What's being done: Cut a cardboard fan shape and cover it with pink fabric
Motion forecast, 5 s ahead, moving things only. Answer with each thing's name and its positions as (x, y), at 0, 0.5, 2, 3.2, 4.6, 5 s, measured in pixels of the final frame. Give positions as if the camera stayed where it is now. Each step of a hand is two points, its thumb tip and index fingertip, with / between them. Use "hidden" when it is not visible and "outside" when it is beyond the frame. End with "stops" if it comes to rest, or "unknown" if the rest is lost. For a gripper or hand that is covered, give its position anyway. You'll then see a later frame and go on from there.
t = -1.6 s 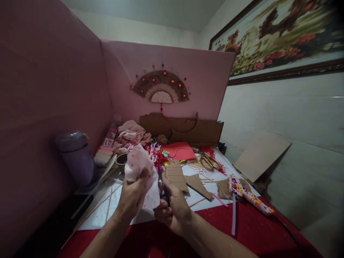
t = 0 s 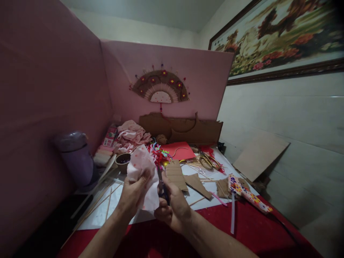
pink dotted fabric piece: (145, 176) (145, 177) (149, 181) (151, 184) (153, 193) (153, 196)
blue utility knife: (164, 189) (164, 189) (167, 187) (167, 180) (173, 174) (176, 173)
left hand: (152, 171)/(151, 172) (153, 170)/(150, 171) (159, 176)/(156, 175) (161, 180)/(158, 179) (161, 187)/(161, 186) (161, 187)/(161, 188)
right hand: (163, 172)/(158, 191) (163, 171)/(159, 192) (165, 169)/(159, 188) (168, 167)/(163, 185) (176, 161)/(171, 177) (180, 159)/(174, 174)

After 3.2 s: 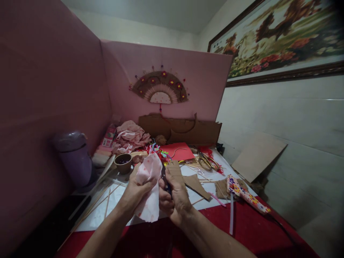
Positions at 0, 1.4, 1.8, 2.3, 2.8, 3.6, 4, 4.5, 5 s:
pink dotted fabric piece: (150, 185) (152, 194) (152, 196) (152, 195) (153, 194) (152, 199) (149, 192) (147, 183) (146, 179)
blue utility knife: (166, 181) (172, 175) (175, 173) (191, 162) (198, 175) stops
left hand: (160, 180)/(157, 180) (160, 187)/(160, 187) (161, 188)/(160, 188) unknown
right hand: (167, 167)/(162, 185) (175, 161)/(170, 177) (179, 159)/(173, 174) (188, 160)/(187, 162) (164, 170)/(158, 178) (155, 191)/(152, 175) (154, 186)/(158, 186) (163, 175)/(162, 179) (162, 176)/(166, 174)

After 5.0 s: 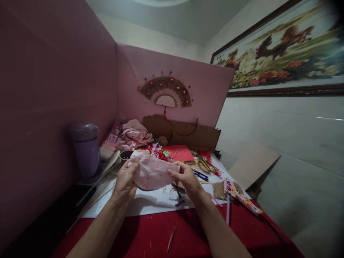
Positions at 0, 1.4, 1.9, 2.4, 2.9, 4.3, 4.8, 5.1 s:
pink dotted fabric piece: (152, 173) (165, 181) (166, 184) (168, 184) (169, 195) (201, 167) (197, 167) (195, 168)
pink dotted fabric piece: hidden hidden hidden hidden hidden hidden (168, 161) (159, 145)
left hand: (142, 159)/(140, 156) (157, 166)/(162, 165) (157, 167)/(155, 170) (155, 166)/(152, 170) (168, 176)/(166, 177) unknown
right hand: (168, 171)/(171, 170) (172, 165)/(173, 168) (174, 167)/(176, 171) (177, 167)/(178, 171) (165, 172)/(165, 177) (219, 160)/(214, 162) (215, 158)/(211, 162) (213, 158)/(209, 161)

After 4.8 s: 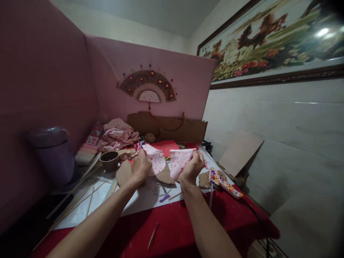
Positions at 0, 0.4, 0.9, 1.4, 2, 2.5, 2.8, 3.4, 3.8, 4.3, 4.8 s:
pink dotted fabric piece: (180, 162) (177, 163) (176, 164) (173, 165) (153, 184) (156, 184) (159, 175) (152, 172) (148, 171) (148, 179) (153, 192)
pink dotted fabric piece: (155, 158) (144, 143) (140, 145) stops
fan-shaped cardboard piece: (165, 175) (165, 175) (152, 173) (136, 172) (115, 177) (118, 174) (119, 173) hidden hidden hidden hidden
left hand: (148, 159)/(147, 153) (140, 138)/(139, 133) unknown
right hand: (196, 151)/(193, 155) (193, 151)/(190, 155) (193, 151)/(190, 156) (185, 150)/(181, 154) (157, 160)/(161, 155) (160, 157)/(164, 161) (170, 151)/(173, 155) (166, 152)/(164, 152) (157, 161)/(161, 168) (153, 164)/(160, 168) (159, 157)/(159, 159)

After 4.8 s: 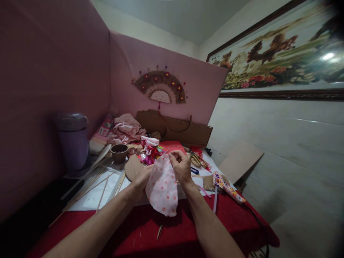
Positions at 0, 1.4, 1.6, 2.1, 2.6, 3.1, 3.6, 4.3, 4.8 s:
pink dotted fabric piece: (163, 186) (157, 166) (159, 170) (158, 176) (163, 152) (154, 183) (150, 179) (149, 179) (152, 185)
fan-shaped cardboard piece: hidden hidden hidden hidden (155, 158) (150, 161) (148, 159) (148, 160) (153, 164)
left hand: (165, 170)/(167, 166) (157, 164)/(157, 159) (160, 164)/(159, 160) (153, 154)/(159, 146) (159, 157)/(162, 150) (148, 158)/(150, 145) (145, 155)/(146, 143) (145, 155)/(146, 143) (150, 160)/(153, 149)
right hand: (170, 154)/(170, 156) (168, 160)/(167, 146) (167, 160)/(161, 153) (166, 161)/(159, 160) (156, 169)/(157, 169) (161, 160)/(157, 171) (158, 162)/(162, 172) (163, 158)/(161, 167) (158, 161)/(160, 167)

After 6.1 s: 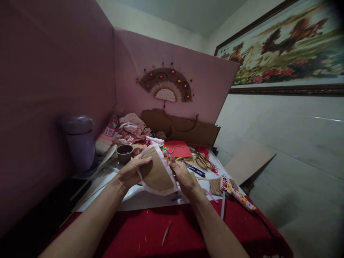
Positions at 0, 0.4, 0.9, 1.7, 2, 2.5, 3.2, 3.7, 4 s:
pink dotted fabric piece: (158, 192) (155, 187) (154, 188) (156, 190) (155, 190) (156, 185) (157, 181) stops
fan-shaped cardboard piece: (156, 171) (152, 166) (152, 167) (154, 169) (153, 169) (155, 167) (156, 163) stops
left hand: (154, 159)/(156, 149) (149, 156)/(151, 146) (142, 150)/(153, 150) (146, 153)/(150, 149) (147, 153)/(150, 148) (147, 152)/(154, 150) (155, 159)/(157, 150) (152, 159)/(159, 155) (153, 162)/(158, 153)
right hand: (171, 158)/(168, 171) (165, 165)/(165, 173) (162, 172)/(166, 175) (166, 164)/(169, 176) (164, 168)/(167, 177) (164, 168)/(167, 171) (166, 163)/(167, 169) (169, 161)/(169, 168) (169, 161)/(168, 168)

